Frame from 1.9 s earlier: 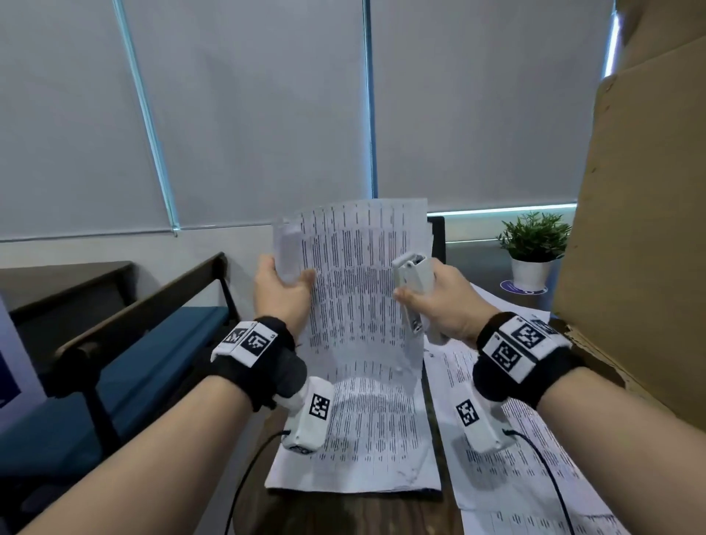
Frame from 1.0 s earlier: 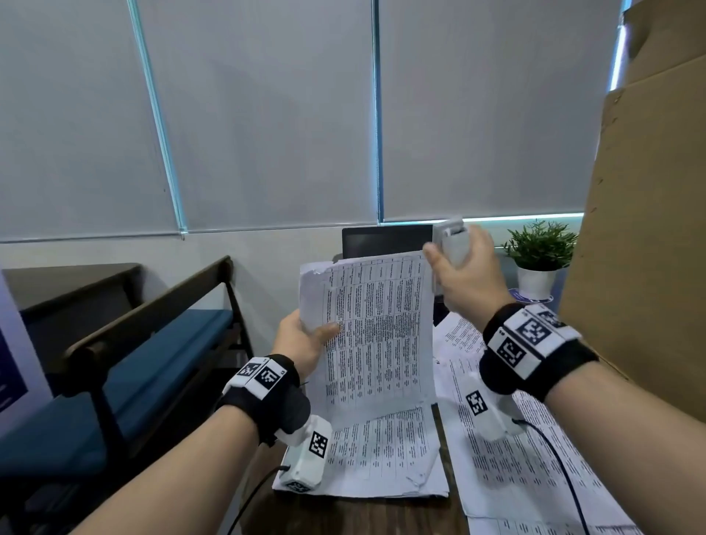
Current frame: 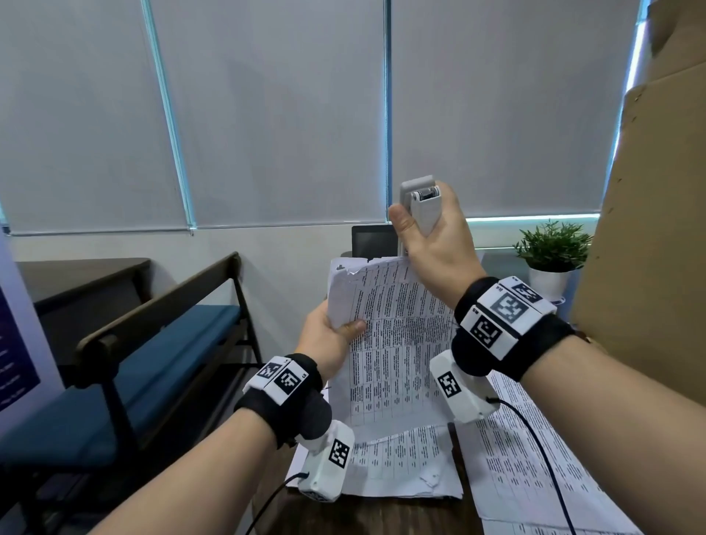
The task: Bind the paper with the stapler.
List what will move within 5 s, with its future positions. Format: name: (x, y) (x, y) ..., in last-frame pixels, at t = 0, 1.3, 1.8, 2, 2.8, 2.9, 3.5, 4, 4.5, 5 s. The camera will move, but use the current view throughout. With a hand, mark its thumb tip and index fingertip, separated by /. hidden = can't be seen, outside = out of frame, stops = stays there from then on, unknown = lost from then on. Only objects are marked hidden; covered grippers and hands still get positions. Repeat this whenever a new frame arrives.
white stapler: (420, 210) (417, 213) (538, 265) (552, 298) (434, 365) (435, 364) (446, 354) (439, 322) (442, 337) (455, 228)
set of printed sheets: (390, 347) (395, 364) (505, 400) (554, 435) (543, 448) stops
printed sheets marked HR: (395, 466) (395, 466) (395, 466) (395, 466) (395, 466) (412, 376) (412, 351) (429, 338) (426, 341) (428, 345)
left hand: (362, 325)/(362, 304) (370, 333)/(363, 316) (456, 366)/(429, 365) (469, 401)/(462, 398) (344, 387)/(325, 387) (343, 386)/(323, 387) (322, 350)/(321, 340) (334, 292)/(322, 285) (343, 318)/(332, 304) (354, 323)/(353, 306)
right hand: (390, 202)/(409, 191) (394, 174)/(404, 178) (522, 229)/(530, 240) (532, 262)/(537, 274) (418, 349)/(425, 344) (419, 349)/(426, 346) (430, 349)/(431, 338) (411, 319)/(420, 316) (415, 336)/(428, 329) (428, 215)/(442, 202)

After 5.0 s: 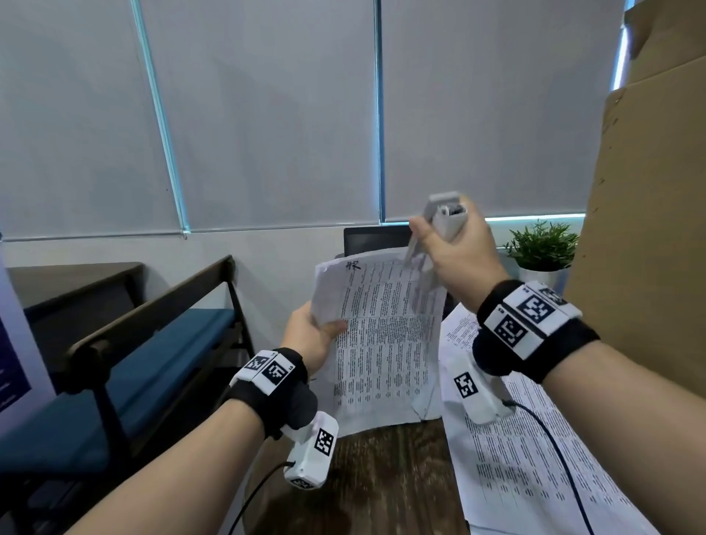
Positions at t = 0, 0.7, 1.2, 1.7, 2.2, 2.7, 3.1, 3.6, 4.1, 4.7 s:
white stapler: (439, 229) (400, 215) (395, 221) (385, 293) (372, 325) (375, 336) (378, 322) (405, 216) (399, 218) (451, 235)
printed sheets marked HR: (378, 340) (376, 354) (371, 369) (338, 373) (342, 387) (341, 397) (328, 385) (371, 370) (371, 386) (404, 377)
left hand: (344, 324)/(343, 307) (353, 324)/(353, 305) (346, 327)/(350, 305) (335, 333)/(339, 314) (338, 352)/(336, 328) (338, 399)/(312, 373) (331, 341)/(336, 335) (355, 319)/(361, 322) (381, 321)/(388, 321) (348, 335)/(353, 334)
right hand: (412, 217)/(426, 204) (372, 196)/(395, 190) (363, 224)/(376, 205) (380, 317)/(365, 303) (381, 331)/(352, 327) (386, 340)/(365, 337) (378, 337)/(360, 326) (386, 182)/(403, 177) (376, 172)/(383, 184) (435, 182)/(446, 191)

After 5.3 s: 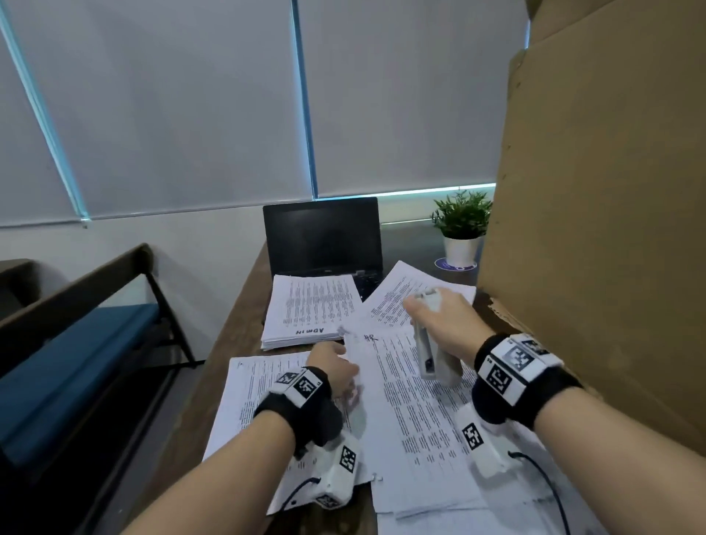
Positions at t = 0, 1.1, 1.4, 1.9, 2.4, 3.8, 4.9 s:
white stapler: (431, 340) (380, 359) (358, 343) (323, 341) (321, 210) (251, 205) (500, 396)
printed sheets marked HR: (417, 414) (394, 448) (394, 448) (394, 448) (394, 448) (394, 448) hidden
printed sheets with punched holes: (252, 403) (294, 403) (269, 345) (258, 326) (268, 332) (301, 364) (439, 420)
thick stack of printed papers: (474, 518) (474, 518) (474, 518) (474, 518) (474, 518) (474, 518) (457, 445)
left hand: (354, 368)/(353, 361) (257, 361)/(245, 354) (223, 315)/(217, 299) (226, 308)/(209, 303) (238, 315)/(231, 302) (289, 311)/(279, 301) (393, 384)/(365, 373)
right hand: (402, 298)/(412, 309) (354, 345)/(363, 336) (324, 342)/(330, 322) (289, 335)/(294, 321) (286, 176)/(306, 176) (207, 147)/(226, 160) (472, 366)/(489, 377)

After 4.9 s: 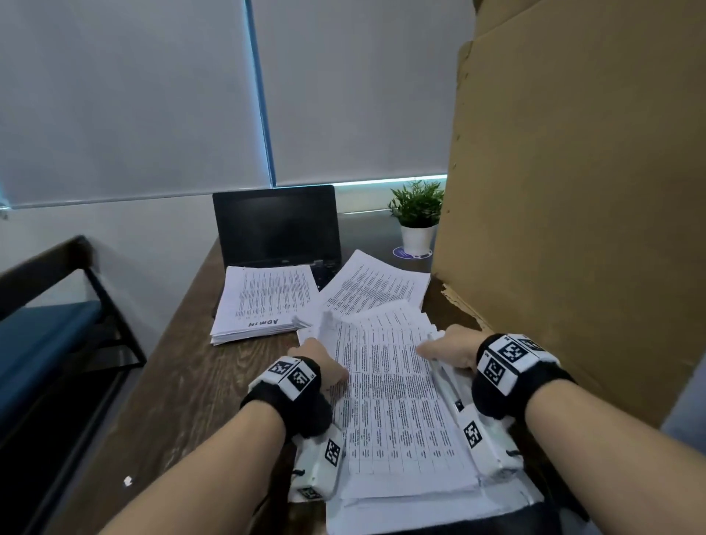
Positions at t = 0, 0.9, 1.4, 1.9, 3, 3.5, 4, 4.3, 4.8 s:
white stapler: (447, 375) (405, 326) (329, 317) (322, 328) (330, 338) (316, 332) (318, 334) (320, 331) (324, 325)
printed sheets with punched holes: (392, 403) (317, 313) hidden hidden hidden hidden hidden hidden hidden
thick stack of printed papers: (403, 425) (322, 312) (269, 307) (266, 309) (262, 407) (258, 418) stops
printed sheets marked ADMIN: (266, 299) (266, 299) (266, 299) (266, 299) (266, 299) (266, 299) (270, 284) (244, 246) (257, 246)
left hand: (348, 371)/(320, 362) (267, 287)/(258, 269) (230, 278)/(167, 257) (217, 278)/(169, 276) (205, 361)/(175, 358) (230, 315)/(210, 323) (240, 286)/(222, 289) (230, 237)/(221, 222) (223, 240)/(222, 211)
right hand: (421, 348)/(437, 358) (372, 310)/(381, 304) (295, 303)/(307, 296) (291, 316)/(297, 305) (307, 318)/(312, 315) (290, 318)/(299, 307) (291, 321)/(301, 311) (293, 317)/(298, 311) (297, 299)/(303, 290)

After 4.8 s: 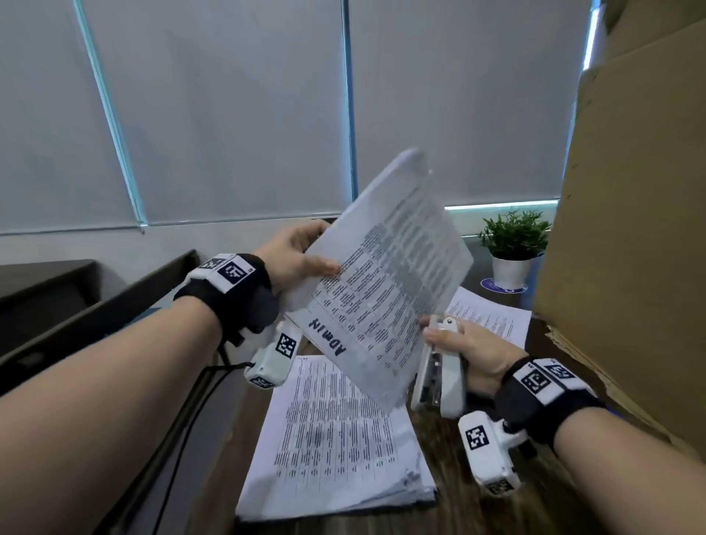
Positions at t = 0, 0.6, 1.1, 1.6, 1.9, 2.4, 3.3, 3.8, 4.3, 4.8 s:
white stapler: (439, 367) (486, 359) (478, 371) (475, 372) (453, 320) (441, 289) (476, 363) (479, 375) stops
thick stack of printed papers: (334, 441) (334, 441) (323, 452) (326, 456) (312, 406) (303, 389) (304, 327) stops
printed sheets marked ADMIN: (381, 281) (411, 344) (417, 381) (411, 389) (402, 341) (369, 296) (407, 359) (414, 380) (417, 382) (417, 374)
left hand: (350, 274)/(342, 243) (343, 367)/(344, 369) (309, 403)/(306, 392) (315, 402)/(310, 400) (298, 355)/(287, 345) (293, 320)/(294, 310) (354, 335)/(354, 314) (368, 339)/(360, 315) (370, 338)/(364, 323) (377, 338)/(378, 341)
right hand: (416, 337)/(412, 326) (462, 338)/(459, 317) (450, 351)/(447, 333) (445, 357)/(439, 338) (432, 319)/(426, 298) (421, 292)/(417, 277) (456, 351)/(456, 341) (459, 371)/(463, 359) (456, 375)/(467, 364) (455, 376)/(467, 361)

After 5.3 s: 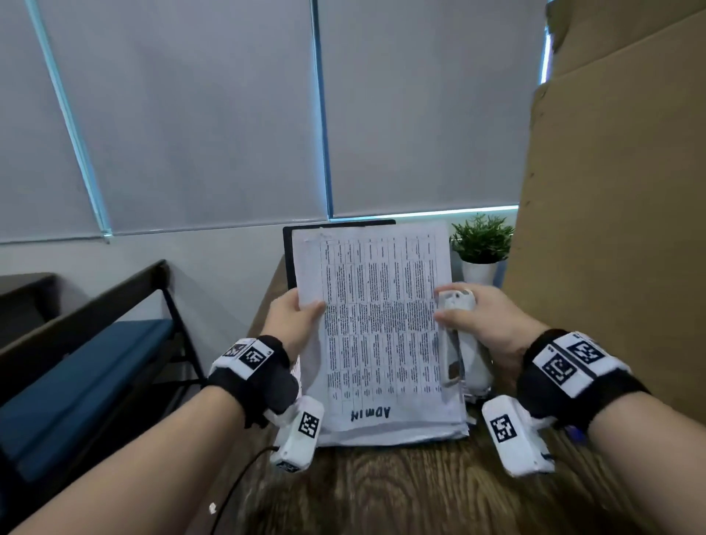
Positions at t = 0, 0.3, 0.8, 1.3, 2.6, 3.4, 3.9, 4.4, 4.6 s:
white stapler: (459, 334) (449, 374) (481, 306) (406, 210) (415, 241) (445, 390) (431, 384) (452, 348) (445, 287)
printed sheets marked ADMIN: (377, 329) (378, 357) (374, 377) (378, 396) (361, 396) (298, 381) (303, 385) (312, 380) (326, 383)
stack of printed papers with red heading: (397, 438) (397, 438) (397, 438) (397, 438) (397, 438) (397, 438) (376, 379) (390, 337) (398, 302)
left hand: (322, 304)/(325, 293) (328, 326)/(317, 315) (325, 363)/(321, 340) (335, 365)/(334, 346) (295, 359)/(291, 344) (249, 353)/(240, 350) (262, 363)/(251, 364) (269, 359)/(259, 336) (291, 373)/(282, 356)
right hand: (434, 320)/(430, 300) (421, 349)/(424, 323) (446, 264)/(464, 251) (386, 134)/(419, 132) (406, 155)/(418, 171) (425, 373)/(429, 372) (408, 372)/(410, 374) (425, 325)/(415, 315) (431, 292)/(421, 274)

